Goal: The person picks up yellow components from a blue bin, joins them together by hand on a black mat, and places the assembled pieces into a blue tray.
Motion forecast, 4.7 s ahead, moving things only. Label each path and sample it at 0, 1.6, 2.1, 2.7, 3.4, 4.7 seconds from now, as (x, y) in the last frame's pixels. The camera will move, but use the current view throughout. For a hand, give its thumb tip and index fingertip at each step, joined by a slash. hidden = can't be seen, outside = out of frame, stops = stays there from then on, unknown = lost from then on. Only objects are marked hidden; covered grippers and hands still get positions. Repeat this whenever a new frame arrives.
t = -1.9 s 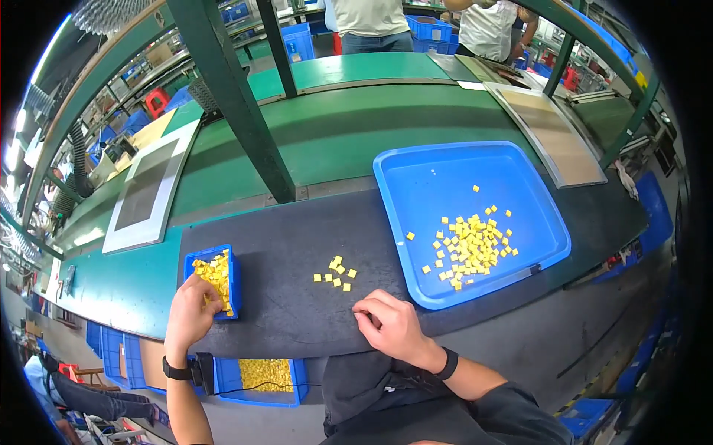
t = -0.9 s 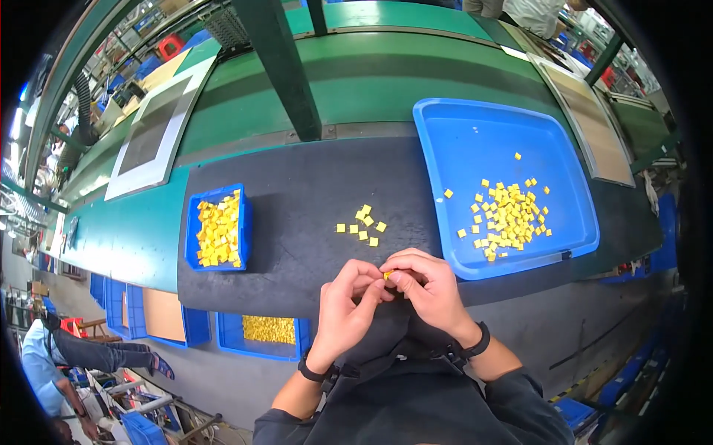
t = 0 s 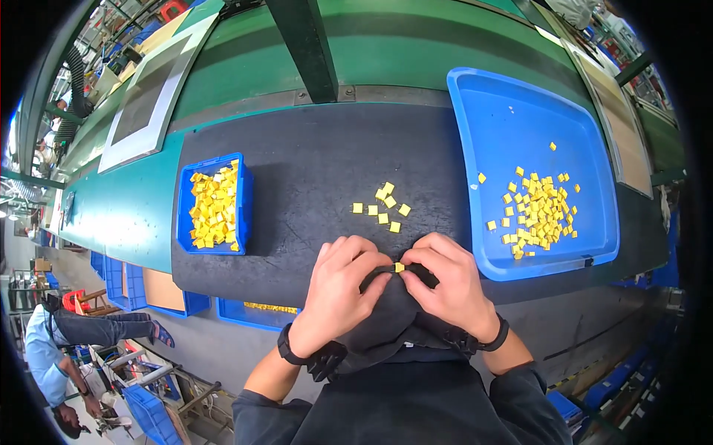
left hand: (384, 276)/(389, 264) (389, 280)/(399, 265) (383, 266)/(387, 255) (388, 265)/(373, 280) stops

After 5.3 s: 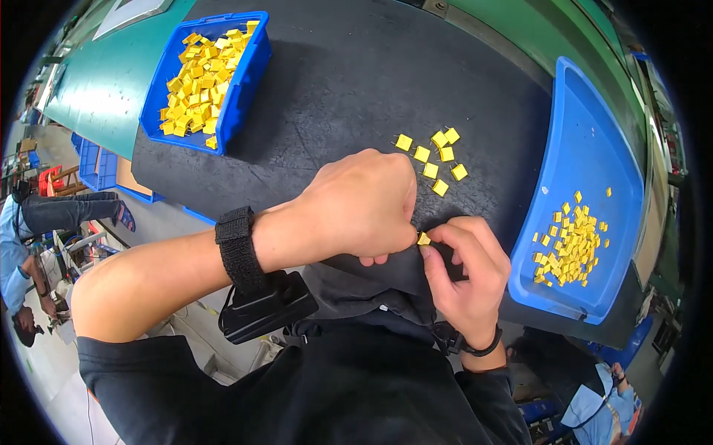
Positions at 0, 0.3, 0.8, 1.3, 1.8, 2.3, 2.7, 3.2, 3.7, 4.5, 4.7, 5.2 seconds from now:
small yellow square component: (423, 239) (425, 240) (425, 237) (440, 198) stops
small yellow square component: hidden hidden hidden hidden hidden (419, 250) (417, 238) (419, 232) (417, 243) (416, 244) (418, 244) (418, 237)
left hand: (402, 232)/(382, 244) (401, 232)/(383, 243) (402, 226)/(385, 237) (242, 121)/(236, 110) (230, 111)/(231, 94) (406, 244)/(425, 234) (396, 245)/(400, 235) (395, 234)/(409, 223) (395, 243)/(410, 231) (396, 249)/(405, 241) (397, 249)/(408, 235) (392, 228)/(377, 230)
right hand: (430, 248)/(437, 233) (430, 248)/(437, 234) (434, 241)/(441, 228) (446, 207)/(453, 197) (445, 212)/(458, 191) (417, 259)/(432, 248) (425, 238)/(430, 232) (425, 246)/(430, 229) (419, 254)/(427, 237) (419, 253)/(425, 240) (422, 253)/(428, 240) (421, 246)/(427, 237)

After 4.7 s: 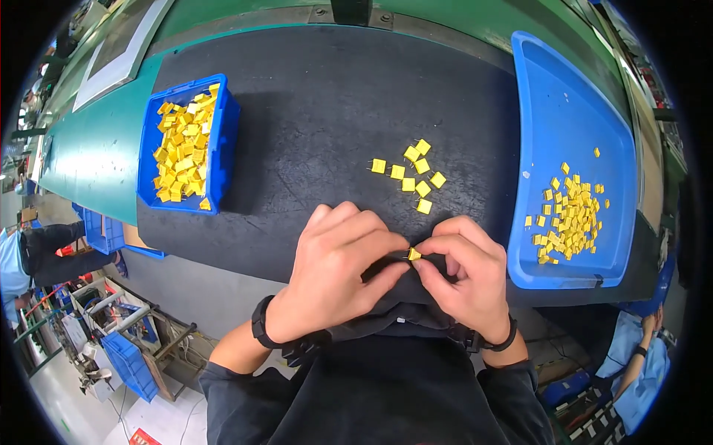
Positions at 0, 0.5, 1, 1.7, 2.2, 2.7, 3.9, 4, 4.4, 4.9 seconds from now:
small yellow square component: (414, 255) (414, 253) (413, 253) (412, 255) (411, 255) (412, 254) (412, 255) (414, 254) (417, 255) (424, 226)
left hand: (396, 264)/(402, 250) (387, 245)/(373, 250) (397, 241)/(378, 258) (400, 244)/(378, 262) (399, 242)/(381, 258) (393, 236)/(390, 253) (394, 251)/(380, 259) (392, 249)/(380, 254) (391, 247)/(380, 251) (283, 202)/(280, 200)

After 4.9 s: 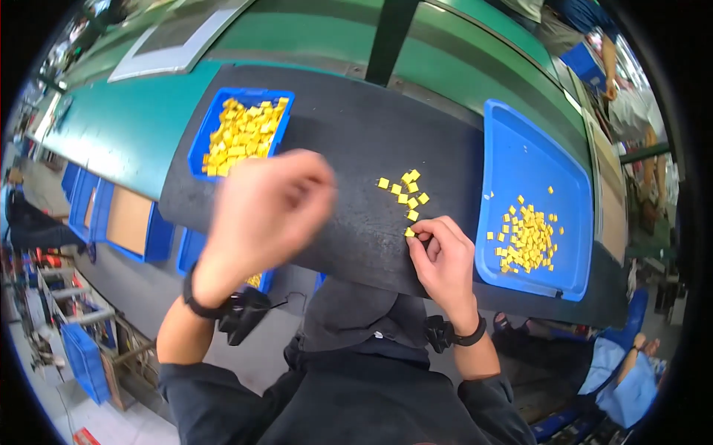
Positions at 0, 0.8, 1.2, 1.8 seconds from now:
small yellow square component: (410, 233) (414, 213) stops
pair of small yellow components: hidden hidden (337, 175) (277, 150)
left hand: (315, 193)/(311, 192) (241, 145)/(236, 139) (332, 187)/(334, 170) (280, 156)/(272, 145)
right hand: (411, 236)/(416, 230) (407, 229)/(416, 223) (396, 249)/(402, 241) (394, 253)/(399, 247)

